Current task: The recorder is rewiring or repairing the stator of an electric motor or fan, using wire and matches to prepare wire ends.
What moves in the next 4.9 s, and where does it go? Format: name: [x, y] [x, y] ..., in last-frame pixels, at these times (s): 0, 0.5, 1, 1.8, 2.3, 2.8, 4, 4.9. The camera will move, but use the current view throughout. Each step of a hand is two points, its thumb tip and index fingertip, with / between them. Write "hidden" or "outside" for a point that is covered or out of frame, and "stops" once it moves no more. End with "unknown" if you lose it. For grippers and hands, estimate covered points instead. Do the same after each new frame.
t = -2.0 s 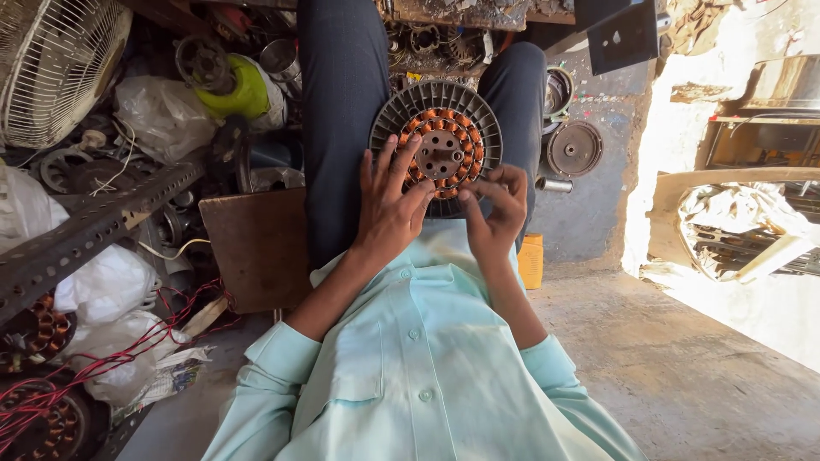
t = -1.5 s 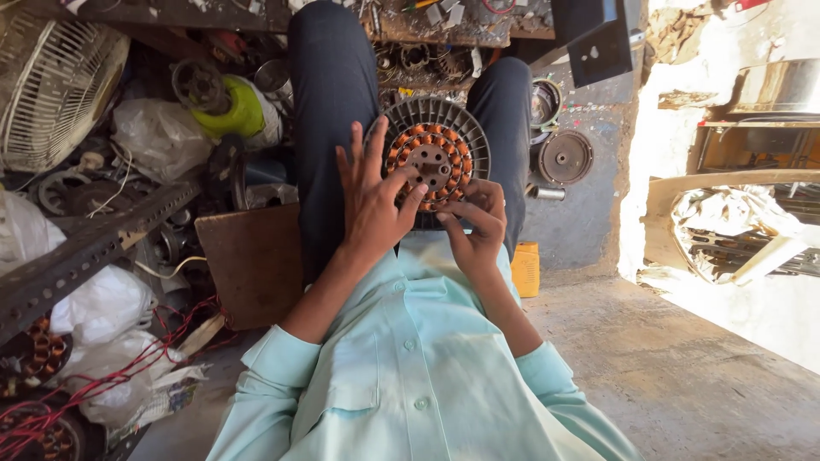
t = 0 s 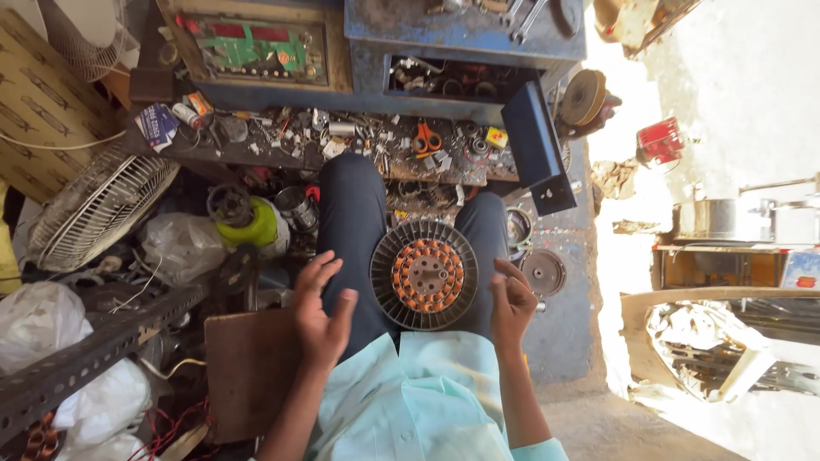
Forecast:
orange-handled scissors: [425, 137] [425, 137] [425, 137] [469, 177] [492, 219] [497, 230] [458, 236] [453, 224]
copper-wound stator on black ribbed housing: [425, 274] [423, 261] [431, 254] stops
small white insulation paper piece: hidden hidden hidden hidden hidden [434, 142] [446, 178] [445, 168]
left hand: [356, 291]/[344, 267] [317, 244]/[304, 221] [314, 219]/[300, 199] [413, 140]/[418, 136] [415, 148]/[418, 151] [432, 145]/[435, 145] [441, 177]/[442, 173] [438, 169]/[438, 167]
right hand: [493, 280]/[492, 280] [457, 230]/[454, 219] [440, 150]/[445, 149] [470, 186]/[468, 167] [487, 226]/[490, 208] [485, 235]/[491, 222] [456, 250]/[448, 222] [447, 233]/[442, 213]

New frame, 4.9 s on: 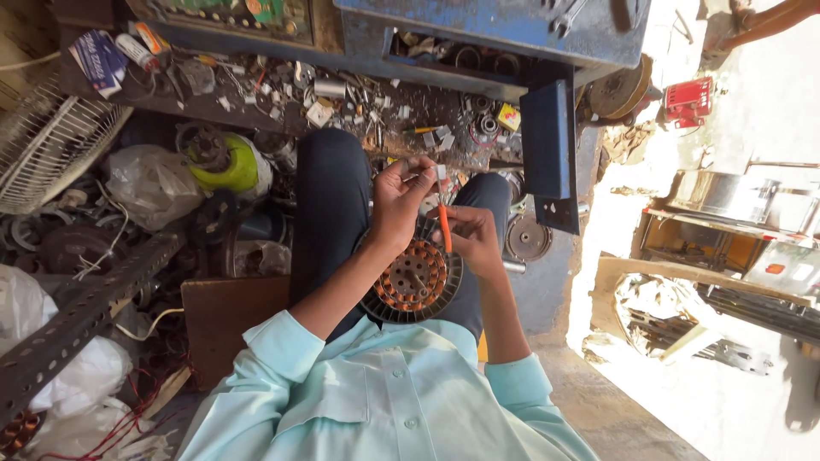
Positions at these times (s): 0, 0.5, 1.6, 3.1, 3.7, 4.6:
orange-handled scissors: [443, 220] [442, 163] hidden hidden [456, 110] [451, 336]
small white insulation paper piece: [441, 172] hidden [404, 97] [431, 316] [425, 307] [415, 291]
left hand: [432, 172]/[433, 168] [407, 112]/[409, 109] [406, 97]/[406, 90] [417, 320]/[418, 308] [362, 291]/[360, 285] [408, 295]/[403, 287]
right hand: [435, 233]/[433, 211] [438, 169]/[435, 159] [433, 110]/[429, 101] [444, 317]/[449, 307] [461, 127]/[458, 116] [447, 360]/[449, 318]

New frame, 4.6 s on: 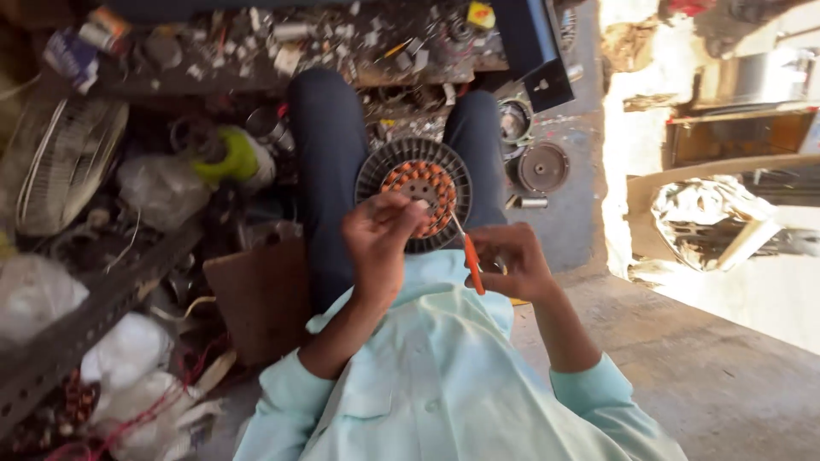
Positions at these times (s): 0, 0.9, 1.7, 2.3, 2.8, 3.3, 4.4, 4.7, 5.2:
orange-handled scissors: [469, 250] [474, 275] [479, 205] stops
copper-wound stator on black ribbed housing: [415, 193] [415, 193] [415, 193] [421, 202] [426, 196] [426, 200] [413, 215] [416, 202] [416, 197]
small white insulation paper piece: [422, 205] [454, 256] [428, 267] [453, 240] [449, 240] [436, 240] hidden hidden [431, 240]
left hand: [415, 210]/[408, 204] [450, 261]/[444, 254] [414, 263]/[411, 245] [452, 221]/[448, 205] [433, 224]/[420, 216] [428, 243]/[425, 239] [399, 261]/[392, 250] [425, 244]/[419, 230] [423, 244]/[424, 240]
right hand: [471, 278]/[465, 236] [481, 307]/[473, 278] [442, 259]/[440, 248] [460, 244]/[462, 237] [458, 242]/[457, 236] [441, 247]/[441, 236] [444, 247]/[446, 238] [436, 246]/[437, 234] [439, 242]/[441, 237]

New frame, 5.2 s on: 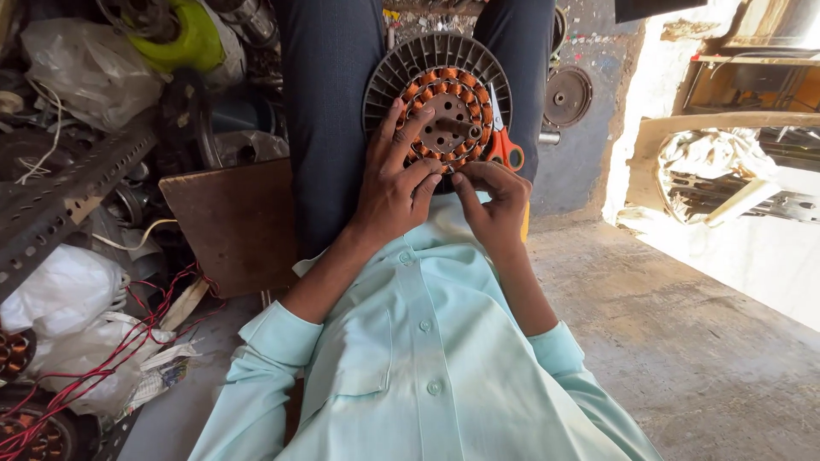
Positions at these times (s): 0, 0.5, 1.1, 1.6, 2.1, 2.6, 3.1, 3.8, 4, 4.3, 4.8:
copper-wound stator on black ribbed housing: [441, 115] [444, 119] [443, 117] [451, 108] [449, 107] [452, 101] [451, 101] [452, 105] [452, 108] [450, 111] [446, 119]
small white insulation paper piece: [447, 172] [460, 179] [455, 193] [459, 165] [456, 159] hidden hidden hidden hidden hidden hidden
left hand: [438, 176]/[438, 172] [444, 181]/[436, 173] [459, 193]/[456, 191] [448, 166]/[444, 158] [444, 164]/[444, 159] [443, 166]/[442, 163] [444, 166]/[441, 162] [448, 164]/[441, 161] [447, 163]/[441, 156] [447, 158]/[441, 152] [445, 169]/[426, 147]
right hand: [456, 175]/[460, 170] [470, 183]/[470, 183] [459, 202]/[462, 193] [466, 172]/[469, 169] [465, 162]/[467, 156] [461, 161]/[462, 160] [460, 164]/[460, 155] [467, 157]/[471, 159] [466, 157]/[475, 163] [468, 162]/[479, 167] [473, 161]/[475, 153]

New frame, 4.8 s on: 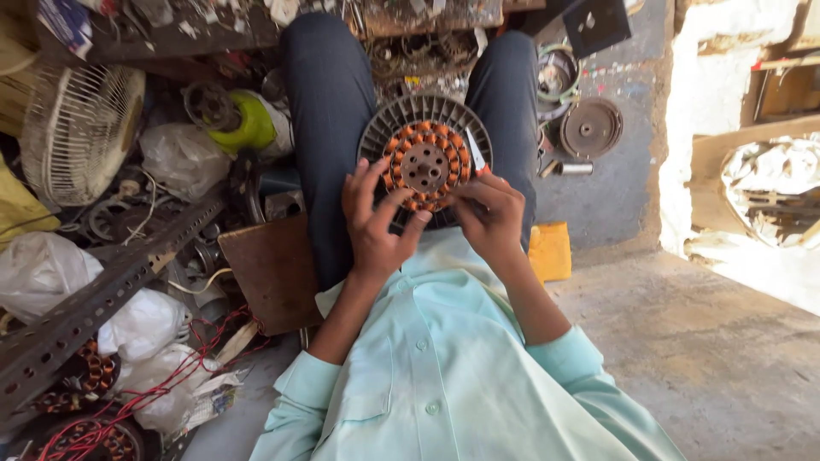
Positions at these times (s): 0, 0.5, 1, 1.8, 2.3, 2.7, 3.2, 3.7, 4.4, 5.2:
orange-handled scissors: [480, 164] [480, 164] [480, 164] [480, 164] [480, 164] hidden hidden hidden [481, 188] [490, 194]
small white insulation paper piece: hidden hidden hidden hidden [422, 157] [437, 200] [446, 205] [436, 212] [420, 207] [415, 233]
left hand: [426, 209]/[409, 192] [413, 195]/[411, 191] [324, 195]/[317, 184] [318, 178]/[313, 173] [414, 149]/[414, 151] [430, 199]/[433, 205] [444, 210]/[443, 212] [423, 216]/[429, 227] [406, 205]/[418, 218] [410, 226]/[420, 236]
right hand: [455, 198]/[454, 191] [447, 44]/[446, 31] outside outside [425, 156]/[429, 159] [446, 196]/[442, 202] [456, 206]/[454, 210] [448, 206]/[446, 210] [485, 203]/[484, 176] [481, 209]/[486, 183]

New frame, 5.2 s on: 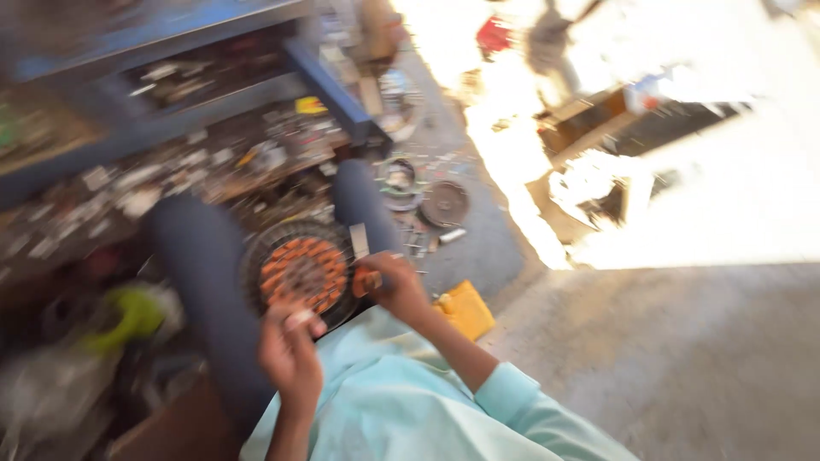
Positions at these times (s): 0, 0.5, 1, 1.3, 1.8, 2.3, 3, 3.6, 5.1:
orange-handled scissors: [364, 266] [359, 264] [357, 260] [365, 253] [341, 257] [348, 318] [353, 312] [357, 255] [349, 260]
small white insulation paper piece: [300, 316] [314, 309] [312, 309] [307, 309] [296, 307] [284, 306] [289, 301] [286, 314] hidden
left hand: [292, 312]/[306, 318] [305, 310]/[310, 307] [308, 309]/[320, 302] [301, 311]/[317, 321] [264, 308]/[280, 309] [275, 311]/[262, 296] [289, 305]/[270, 294] [287, 315]/[266, 307] [321, 304]/[302, 289]
right hand: [365, 283]/[358, 260] [363, 282]/[359, 254] [364, 279]/[356, 236] [374, 272]/[370, 248] [350, 291]/[328, 247] [354, 353]/[331, 319] [365, 338]/[339, 309] [360, 271]/[354, 253] [350, 294]/[341, 281]

